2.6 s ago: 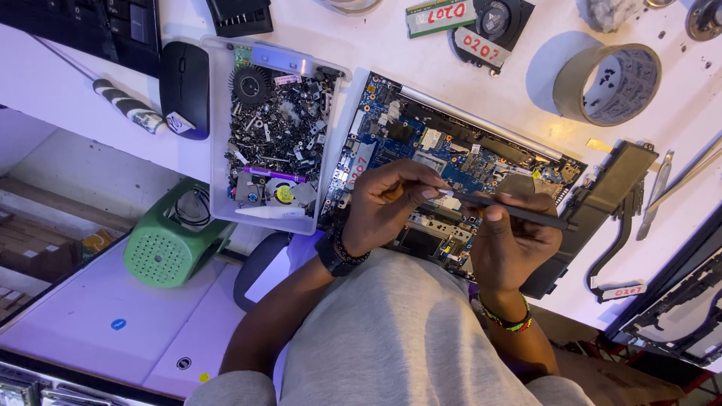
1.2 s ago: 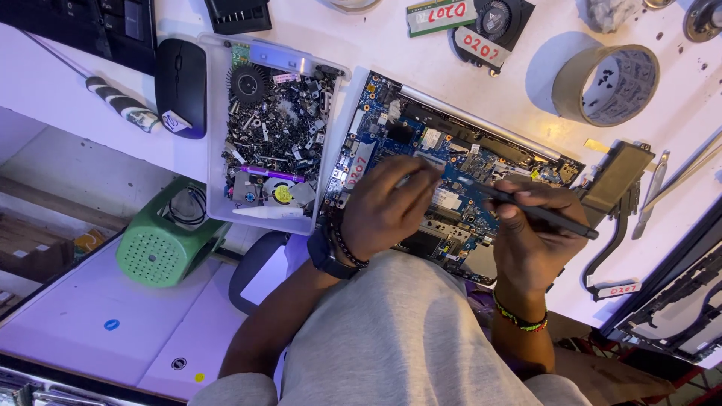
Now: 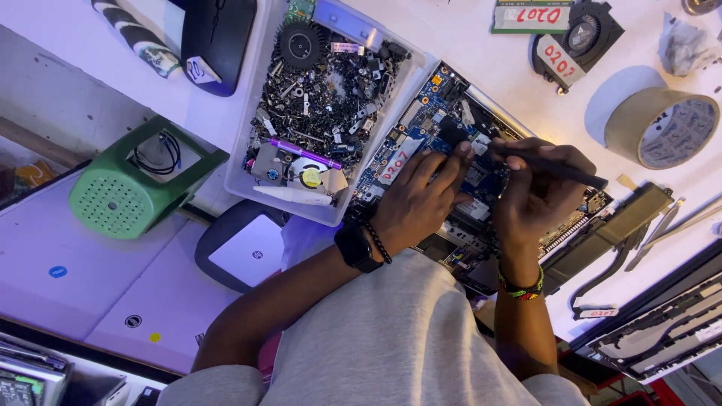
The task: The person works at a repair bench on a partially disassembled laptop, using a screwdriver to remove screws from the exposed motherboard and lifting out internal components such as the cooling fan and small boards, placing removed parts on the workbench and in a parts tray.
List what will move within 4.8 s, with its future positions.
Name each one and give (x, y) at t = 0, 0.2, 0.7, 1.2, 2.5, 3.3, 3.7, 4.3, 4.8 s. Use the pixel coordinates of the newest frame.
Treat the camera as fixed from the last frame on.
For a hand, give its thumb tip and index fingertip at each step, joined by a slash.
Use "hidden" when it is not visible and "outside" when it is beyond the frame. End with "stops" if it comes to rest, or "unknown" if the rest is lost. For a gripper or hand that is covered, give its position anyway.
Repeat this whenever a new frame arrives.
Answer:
black precision screwdriver: (546, 165) (542, 165) (532, 162) (505, 151) (534, 167) (526, 163) (518, 172) (521, 169) (519, 156)
left hand: (475, 198)/(469, 151) (473, 197)/(467, 155) (467, 191)/(461, 172) (465, 189)/(453, 182) (492, 169)/(566, 170) (534, 176)/(557, 165) (500, 172)/(548, 175) (521, 188)/(558, 189) (494, 160)/(542, 169)
right hand: (519, 153)/(545, 156) (514, 155)/(538, 156) (499, 149)/(524, 151) (483, 147)/(490, 144) (513, 154)/(527, 181) (502, 155)/(506, 168) (491, 151)/(510, 176) (502, 162)/(503, 173) (491, 137)/(513, 158)

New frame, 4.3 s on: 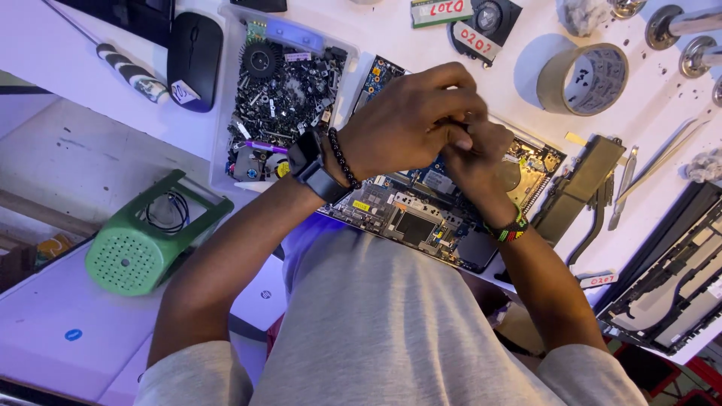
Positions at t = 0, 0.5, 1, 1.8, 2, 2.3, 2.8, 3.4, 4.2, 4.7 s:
black precision screwdriver: (460, 122) (453, 108) (450, 106) (438, 105) (481, 96) (587, 147) (604, 217) (618, 229) (535, 191) (475, 100)
left hand: (455, 129)/(479, 118) (428, 111)/(466, 107) (463, 113)/(481, 90) (419, 94)/(460, 98) (423, 89)/(450, 48) (423, 134)/(447, 118) (416, 114)/(444, 118) (413, 120)/(453, 114) (436, 157)/(434, 131) (418, 152)/(420, 141)
right hand: (451, 128)/(454, 138) (431, 103)/(454, 116) (452, 113)/(456, 136) (424, 117)/(428, 107) (444, 103)/(467, 92) (558, 138)/(573, 141) (580, 206)/(594, 210) (594, 219)/(604, 223) (515, 211)/(514, 200) (449, 98)/(462, 96)

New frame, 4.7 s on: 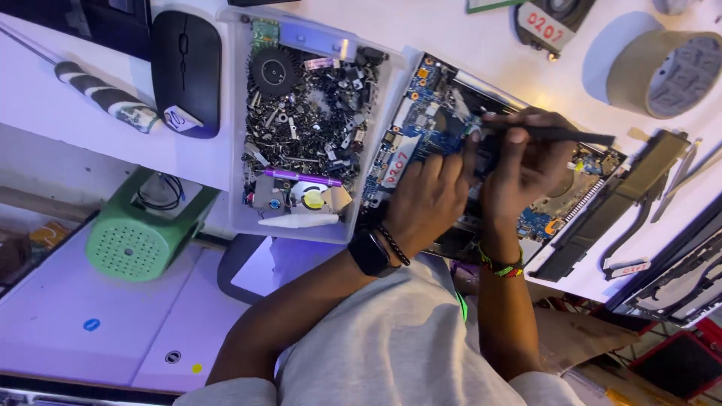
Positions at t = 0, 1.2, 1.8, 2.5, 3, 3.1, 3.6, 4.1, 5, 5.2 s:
black precision screwdriver: (547, 132) (517, 149) (529, 142) (557, 198) (539, 235) (546, 241) (540, 261) (518, 257) (583, 249) (571, 242)
left hand: (464, 177)/(465, 162) (460, 162)/(468, 129) (464, 179)/(469, 168) (472, 233)/(485, 202) (478, 269)/(493, 263) (481, 270)/(494, 264) (500, 291)/(501, 284) (502, 254)/(484, 238) (509, 191)/(495, 154) (507, 198)/(503, 165)
right hand: (515, 131)/(528, 123) (492, 132)/(495, 140) (497, 123)/(497, 137) (524, 192)/(521, 196) (507, 236)/(528, 207) (503, 239)/(535, 215) (537, 247)/(555, 223) (512, 269)/(517, 253) (579, 262)/(584, 252) (570, 255)/(574, 242)

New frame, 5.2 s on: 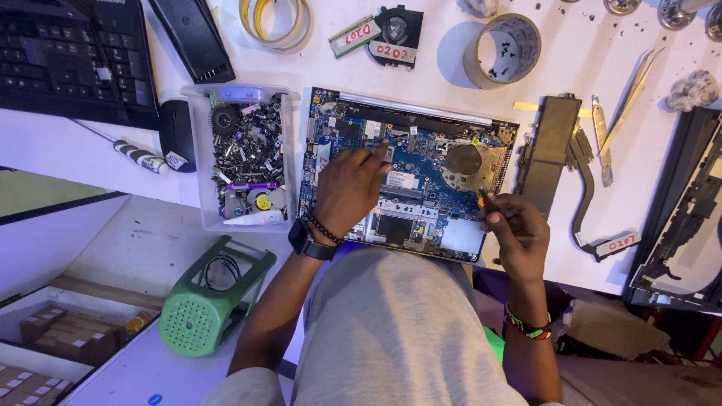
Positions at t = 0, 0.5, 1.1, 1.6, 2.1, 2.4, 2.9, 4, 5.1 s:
black precision screwdriver: (487, 204) (447, 181) (469, 173) (411, 126) (403, 125) (403, 135) (402, 132) (392, 110) (395, 106)
left hand: (391, 166)/(386, 145) (392, 184)/(395, 166) (394, 140)/(397, 129) (395, 135)/(395, 131) (388, 132)/(394, 121) (389, 135)/(397, 127) (388, 130)/(390, 122) (386, 128)/(388, 123) (395, 123)/(384, 126)
right hand: (489, 215)/(492, 205) (445, 191)/(450, 175) (468, 169)/(472, 164) (418, 131)/(410, 123) (418, 142)/(409, 121) (423, 142)/(410, 125) (414, 133)/(409, 122) (405, 121)/(414, 112) (413, 121)/(416, 112)

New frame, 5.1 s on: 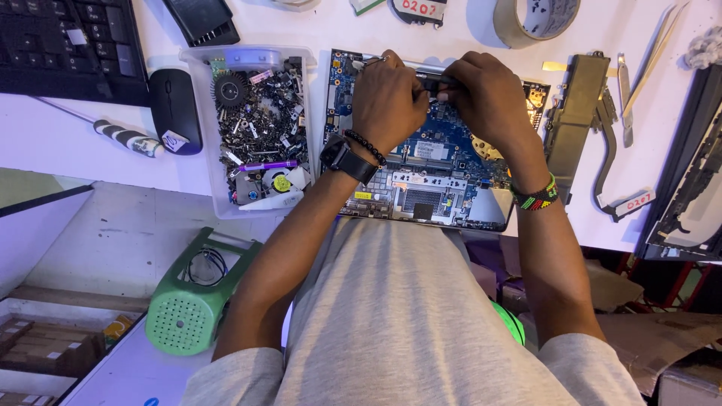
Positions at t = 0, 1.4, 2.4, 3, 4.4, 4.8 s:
black precision screwdriver: (426, 74) (431, 77) (426, 84) (455, 90) (429, 80) (441, 76)
left hand: (426, 94)/(414, 97) (423, 90)/(419, 107) (418, 99)/(397, 107) (248, 85)/(241, 89) (398, 99)/(400, 99) (420, 99)/(419, 82)
right hand: (445, 90)/(450, 80) (434, 98)/(447, 88) (424, 102)/(433, 83) (445, 106)/(454, 91) (446, 105)/(449, 83) (446, 105)/(451, 79)

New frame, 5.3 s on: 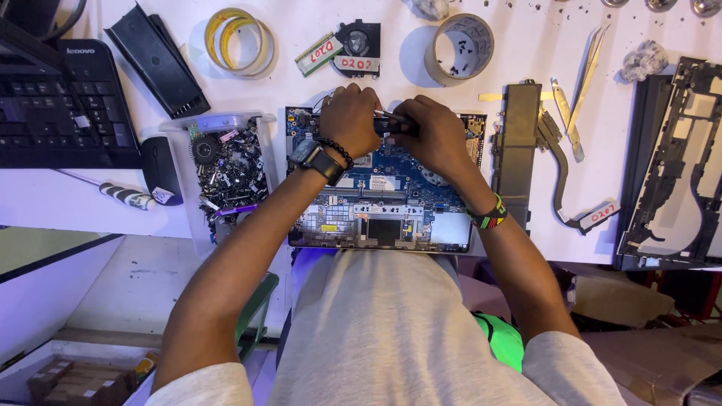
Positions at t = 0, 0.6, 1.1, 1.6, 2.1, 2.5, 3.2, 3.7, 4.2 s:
left hand: (373, 133)/(374, 115) (366, 140)/(372, 116) (368, 144)/(367, 143) (373, 135)/(368, 135) (370, 138)/(363, 143) (369, 139)/(363, 138) (365, 135)/(363, 144) (367, 144)/(361, 142) (368, 138)/(363, 114)

